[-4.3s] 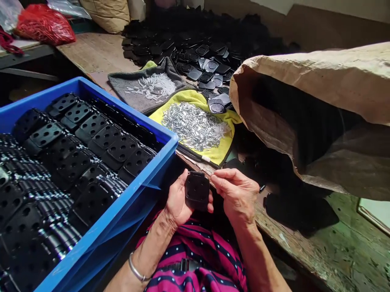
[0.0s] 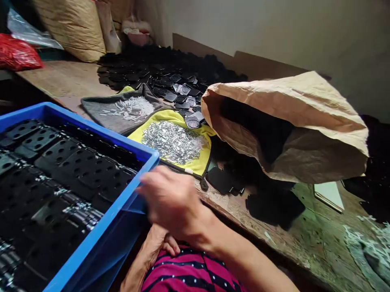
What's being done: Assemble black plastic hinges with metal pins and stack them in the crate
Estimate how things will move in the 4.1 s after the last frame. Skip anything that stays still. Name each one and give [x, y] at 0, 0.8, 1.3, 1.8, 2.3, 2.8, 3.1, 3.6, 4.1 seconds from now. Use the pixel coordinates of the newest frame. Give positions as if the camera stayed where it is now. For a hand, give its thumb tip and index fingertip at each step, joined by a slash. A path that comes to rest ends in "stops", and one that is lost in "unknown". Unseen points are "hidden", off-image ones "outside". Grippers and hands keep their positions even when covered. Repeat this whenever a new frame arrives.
plain black hinge plate: [219, 180] [241, 187] [214, 190] [195, 196] [204, 194] [203, 195] [198, 199] [190, 235] [177, 223]
perforated black hinge plate: hidden hidden hidden [250, 132] [242, 139] [227, 141] [226, 149] [191, 226] [182, 209]
right hand: [147, 185]/[146, 186] [234, 188]/[225, 187] unknown

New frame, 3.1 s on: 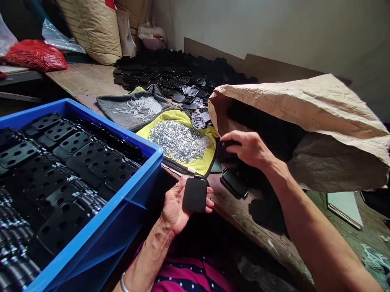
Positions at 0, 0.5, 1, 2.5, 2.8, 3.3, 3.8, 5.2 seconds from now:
plain black hinge plate: [195, 195] [185, 229] [173, 217] [210, 228] [206, 236] [197, 254] hidden hidden
perforated black hinge plate: [228, 150] [188, 223] [181, 206] [199, 218] [200, 218] [192, 235] [185, 226] [188, 211]
small metal pin: hidden hidden hidden [209, 204] [206, 207] [200, 213] hidden hidden
left hand: [186, 175]/[206, 182] [183, 191]/[203, 201] [186, 200]/[186, 199] [204, 228]/[202, 213] [210, 229]/[198, 217] [197, 249]/[200, 224] [192, 218]/[193, 217] [195, 216]/[191, 219]
right hand: [226, 150]/[217, 145] [190, 212]/[190, 209] [213, 147]/[213, 147] [213, 204]/[217, 199] [219, 206]/[213, 211] [204, 214]/[204, 211] [190, 229]/[188, 208] [184, 202]/[188, 208]

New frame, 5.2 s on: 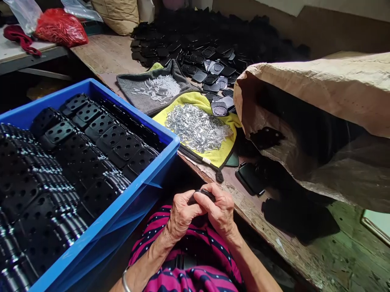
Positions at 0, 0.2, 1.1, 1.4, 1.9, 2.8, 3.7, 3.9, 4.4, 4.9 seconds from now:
perforated black hinge plate: [200, 200] [201, 199] [202, 170] [204, 170] [206, 170] hidden [207, 169] [208, 169] [205, 170] [193, 191]
left hand: [207, 205]/[203, 207] [209, 205]/[202, 206] [197, 176]/[198, 178] [199, 177]/[199, 178] [199, 179]/[200, 179] [199, 176]/[203, 178] [200, 173]/[204, 172] [197, 175]/[202, 173] [199, 177]/[201, 177] [188, 175]/[200, 182]
right hand: [198, 192]/[200, 197] [201, 194]/[199, 198] [218, 151]/[216, 150] [222, 153]/[217, 150] [215, 167]/[215, 167] [211, 177]/[202, 171] [218, 167]/[207, 169] [216, 163]/[209, 168] [213, 155]/[211, 158] [211, 153]/[208, 154]

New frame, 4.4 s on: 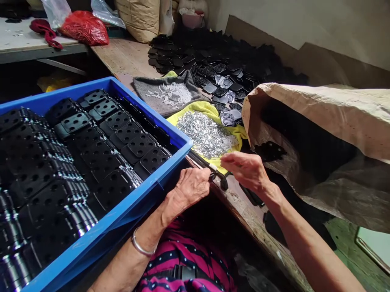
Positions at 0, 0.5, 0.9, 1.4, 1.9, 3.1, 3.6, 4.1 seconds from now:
perforated black hinge plate: [212, 175] [203, 193] [196, 200] [199, 205] [197, 209] [199, 232] [198, 218] [197, 220]
small metal pin: hidden hidden [207, 185] [209, 190] [208, 194] hidden hidden hidden
left hand: [207, 181]/[208, 181] [199, 177]/[209, 185] [189, 179]/[206, 189] [193, 183]/[208, 189] [193, 186]/[205, 194] [207, 203]/[201, 218] [203, 209]/[197, 196] [199, 217]/[192, 194]
right hand: [222, 161]/[220, 164] [219, 159]/[215, 160] [211, 186]/[211, 187] [214, 193]/[213, 190] [214, 196]/[218, 195] [205, 226]/[206, 222] [199, 221]/[201, 212] [204, 221]/[201, 211]

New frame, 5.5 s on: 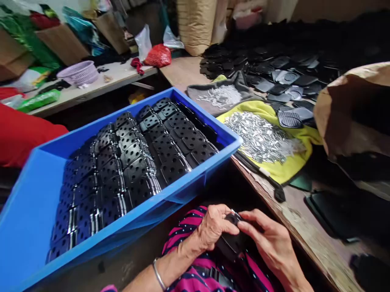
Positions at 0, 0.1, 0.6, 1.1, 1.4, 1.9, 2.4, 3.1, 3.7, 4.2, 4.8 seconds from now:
perforated black hinge plate: [232, 225] [226, 227] [227, 229] [194, 147] [166, 151] [165, 157] hidden hidden hidden hidden hidden
plain black hinge plate: [334, 216] [334, 216] [334, 216] [334, 216] [334, 216] [334, 216] [334, 216] [320, 195] [311, 180] [269, 177] [248, 190]
perforated black hinge plate: [363, 166] [363, 166] [363, 166] [363, 166] [363, 166] [363, 166] [363, 166] [363, 166] [344, 155] [291, 196] [251, 175]
left hand: [238, 231]/[236, 219] [232, 232]/[229, 220] [234, 243]/[231, 231] [214, 211]/[217, 213] [214, 212]/[211, 213] [215, 213]/[213, 213] [234, 205]/[228, 202] [338, 210]/[328, 191] [342, 174]/[331, 166] [291, 159]/[286, 161] [269, 174]/[264, 171]
right hand: [238, 218]/[236, 219] [233, 219]/[233, 221] [231, 228]/[241, 238] [192, 134]/[206, 141] [170, 141]/[180, 143] [170, 150]/[178, 148] [248, 190]/[246, 196] [348, 222]/[350, 208] [348, 158]/[363, 153] [313, 187]/[305, 196] [268, 181]/[264, 187]

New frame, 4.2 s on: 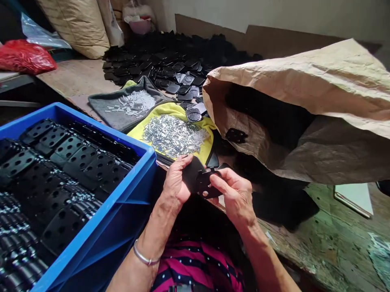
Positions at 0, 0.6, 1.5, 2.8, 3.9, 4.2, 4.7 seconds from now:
plain black hinge plate: [193, 174] [179, 196] [175, 210] [180, 236] [186, 227] [186, 230] hidden
perforated black hinge plate: [208, 184] [179, 181] [175, 197] [183, 217] [186, 210] [185, 211] [187, 215]
left hand: [195, 156]/[194, 159] [180, 180]/[182, 175] [175, 195]/[174, 189] [183, 231]/[188, 213] [189, 210]/[190, 205] [192, 213]/[191, 211] [194, 217]/[188, 215]
right hand: [210, 176]/[211, 183] [186, 183]/[186, 189] [202, 147]/[201, 150] [188, 204]/[185, 205] [188, 206]/[188, 200] [190, 206]/[186, 202] [193, 184]/[194, 189]

